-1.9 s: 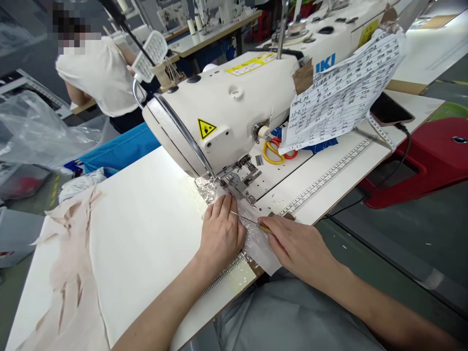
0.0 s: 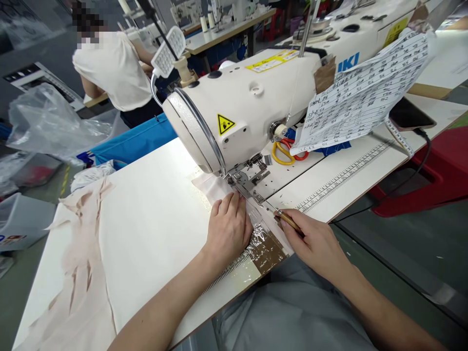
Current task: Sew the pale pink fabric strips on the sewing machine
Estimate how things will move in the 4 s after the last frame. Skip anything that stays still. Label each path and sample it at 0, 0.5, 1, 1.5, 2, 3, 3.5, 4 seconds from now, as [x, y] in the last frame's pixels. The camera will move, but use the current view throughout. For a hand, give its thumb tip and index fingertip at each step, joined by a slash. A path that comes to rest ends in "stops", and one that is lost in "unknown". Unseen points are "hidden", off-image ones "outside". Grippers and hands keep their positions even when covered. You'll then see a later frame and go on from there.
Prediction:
wooden-handled awl: [285, 218] [286, 218] [287, 214] [262, 226] [248, 212] hidden hidden hidden
pale pink fabric strip: [247, 207] [228, 195] [221, 191] [210, 180] [208, 179] [203, 153] [213, 163] [199, 168]
left hand: [247, 215]/[246, 198] [248, 216]/[246, 199] [248, 215]/[244, 198] [240, 206]/[238, 192] [235, 206]/[239, 192] [205, 160]/[205, 157] [195, 133]/[196, 136] [166, 147]/[172, 146]
right hand: [285, 222]/[278, 219] [286, 222]/[278, 218] [285, 221]/[279, 207] [257, 223]/[248, 219] [249, 215]/[243, 212] [251, 222]/[242, 216] [255, 224]/[241, 217] [252, 223]/[237, 217]

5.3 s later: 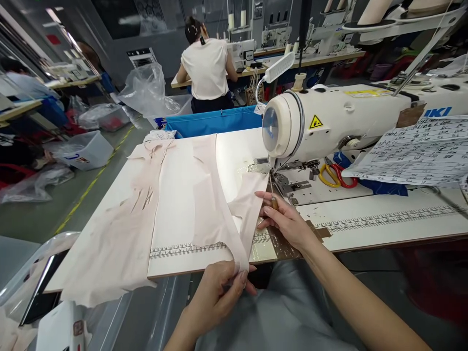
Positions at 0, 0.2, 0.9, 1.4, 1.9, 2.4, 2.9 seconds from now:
wooden-handled awl: [273, 201] [275, 200] [272, 204] [242, 199] [239, 179] [254, 173] [256, 174]
pale pink fabric strip: [225, 210] [226, 211] [225, 210] [221, 222] [208, 205] [223, 203] [222, 203]
left hand: [246, 273]/[258, 272] [246, 275]/[258, 273] [245, 273]/[256, 282] [232, 299]/[246, 267] [176, 266]/[187, 282] [197, 279]/[206, 282] [193, 273]/[196, 285]
right hand: [262, 207]/[257, 194] [263, 207]/[257, 194] [263, 206]/[257, 198] [246, 203]/[225, 193] [238, 181]/[229, 181] [246, 176]/[246, 173] [248, 175]/[249, 172]

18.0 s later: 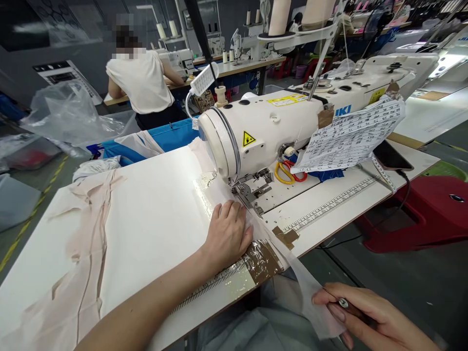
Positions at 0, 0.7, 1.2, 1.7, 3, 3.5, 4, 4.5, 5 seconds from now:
wooden-handled awl: [347, 306] [312, 271] [300, 276] [305, 278] [332, 287] [280, 242] [251, 216] [250, 211] [250, 211]
pale pink fabric strip: [274, 249] [266, 239] [262, 242] [260, 242] [256, 235] [249, 233] [244, 231] stops
left hand: [251, 226]/[247, 210] [241, 215]/[242, 207] [237, 215]/[239, 203] [241, 217]/[243, 204] [227, 207]/[238, 203] [233, 200]/[233, 203] stops
right hand: [327, 307]/[312, 302] [299, 273]/[286, 268] [288, 275]/[279, 275] [294, 276]/[283, 280] [319, 291]/[281, 285] [278, 244]/[269, 241] [256, 219]/[247, 210] stops

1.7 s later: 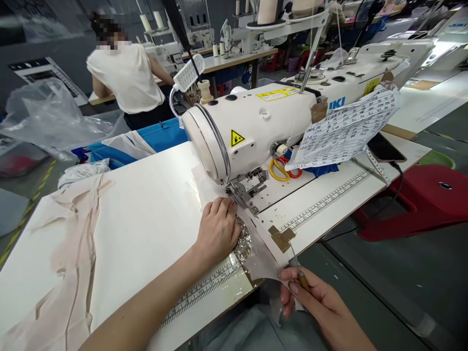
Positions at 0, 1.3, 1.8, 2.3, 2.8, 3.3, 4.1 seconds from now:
wooden-handled awl: [302, 279] [330, 294] [276, 243] [246, 217] [245, 211] [245, 211] [330, 302]
pale pink fabric strip: [256, 244] [252, 237] [245, 235] [240, 232] [239, 232] [240, 232] [265, 247]
left hand: [236, 218]/[238, 204] [222, 208]/[233, 203] [227, 201]/[228, 204] [228, 199]/[228, 204] [227, 200]/[226, 202] [227, 200]/[226, 204] [226, 210]/[236, 206]
right hand: [291, 278]/[281, 281] [316, 303]/[278, 293] [274, 246]/[265, 242] [252, 220]/[242, 210] [250, 218]/[241, 210] [250, 218]/[243, 212] [326, 305]/[308, 295]

